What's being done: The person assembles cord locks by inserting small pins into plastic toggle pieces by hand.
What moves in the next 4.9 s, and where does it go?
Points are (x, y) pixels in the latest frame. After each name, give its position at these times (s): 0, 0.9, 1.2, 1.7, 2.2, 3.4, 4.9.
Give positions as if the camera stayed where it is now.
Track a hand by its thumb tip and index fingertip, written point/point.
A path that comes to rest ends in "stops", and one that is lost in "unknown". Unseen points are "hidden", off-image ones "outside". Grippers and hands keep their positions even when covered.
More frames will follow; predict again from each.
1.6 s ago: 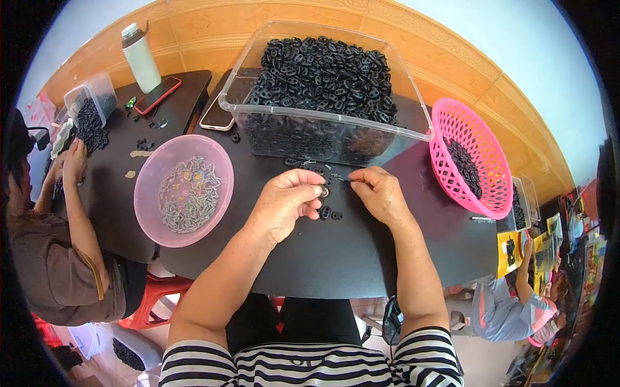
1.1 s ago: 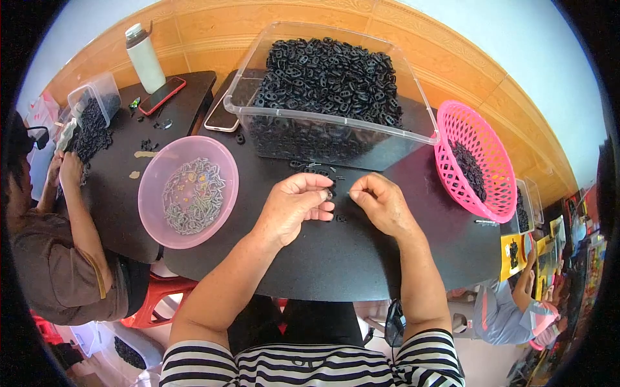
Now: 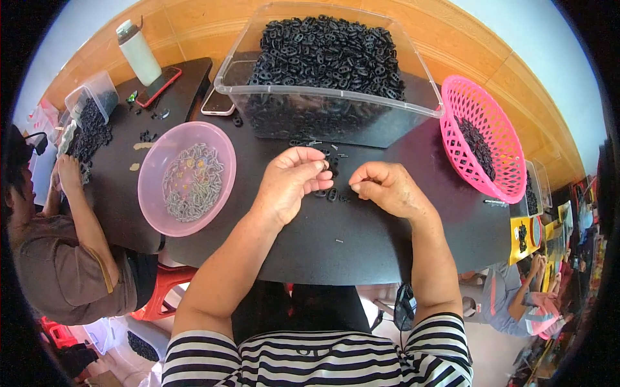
black plastic toggle piece: (326, 166) (331, 173) (334, 175) (337, 177) (340, 181) (334, 172) (340, 185)
small metal pin: (339, 241) (351, 170) (338, 174) (341, 176) (344, 177) (340, 165) (343, 183)
left hand: (320, 162)/(321, 157) (326, 171)/(331, 164) (329, 170)/(331, 165) (333, 176)/(334, 169) (336, 179)/(336, 174) (332, 170)/(334, 162) (337, 183)/(336, 174)
right hand: (357, 187)/(358, 186) (357, 165)/(356, 170) (344, 170)/(345, 175) (347, 173)/(350, 177) (345, 178)/(349, 183) (348, 163)/(341, 174) (349, 183)/(349, 182)

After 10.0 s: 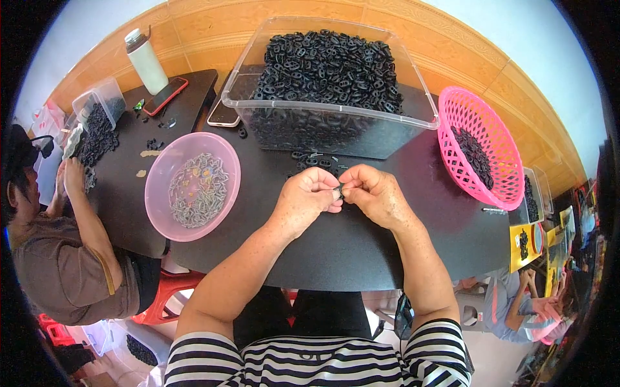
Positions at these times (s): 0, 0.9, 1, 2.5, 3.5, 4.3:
right hand: (347, 192)/(343, 184) (351, 183)/(347, 171) (351, 183)/(348, 171) (348, 181)/(349, 183) (351, 183)/(353, 186) (345, 183)/(346, 186)

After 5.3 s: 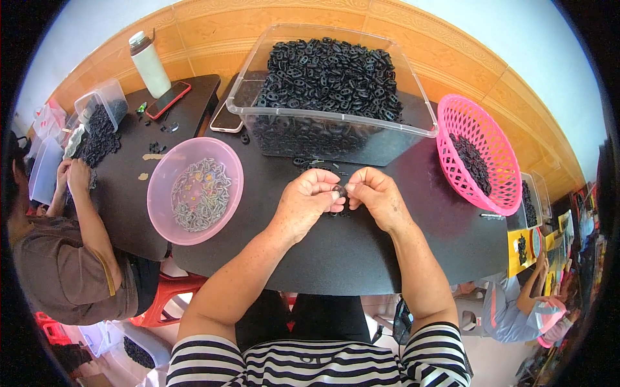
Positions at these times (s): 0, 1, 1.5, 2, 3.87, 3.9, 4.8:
black plastic toggle piece: (340, 192) (338, 193) (343, 200) (343, 204) (325, 186) (325, 187) (330, 193)
small metal pin: (345, 189) (346, 188) (345, 193) (345, 199) hidden hidden (333, 193)
left hand: (337, 192)/(337, 181) (335, 190)/(336, 185) (339, 199)/(340, 192) (341, 204)/(341, 190) (321, 183)/(322, 178) (321, 183)/(322, 179) (327, 186)/(323, 184)
right hand: (350, 185)/(350, 187) (350, 185)/(352, 187) (349, 190)/(351, 192) (349, 197)/(349, 197) (351, 179)/(351, 174) (351, 179)/(351, 174) (337, 194)/(341, 191)

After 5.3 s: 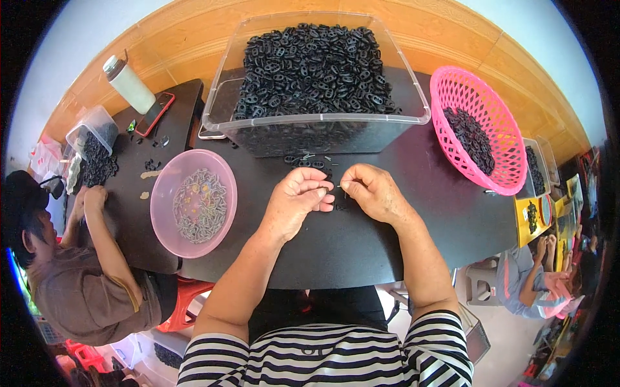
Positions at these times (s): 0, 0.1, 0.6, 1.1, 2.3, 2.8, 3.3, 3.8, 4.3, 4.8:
small metal pin: (339, 187) (338, 189) (337, 194) (334, 191) (329, 195) (334, 190) stops
right hand: (346, 183)/(349, 183) (346, 186)/(349, 184) (347, 190)/(348, 188) (339, 187)/(339, 188) (337, 197)/(338, 195) (340, 190)/(340, 191) (337, 185)/(337, 183) (342, 183)/(341, 183) (339, 188)/(339, 188) (339, 187)/(339, 188)

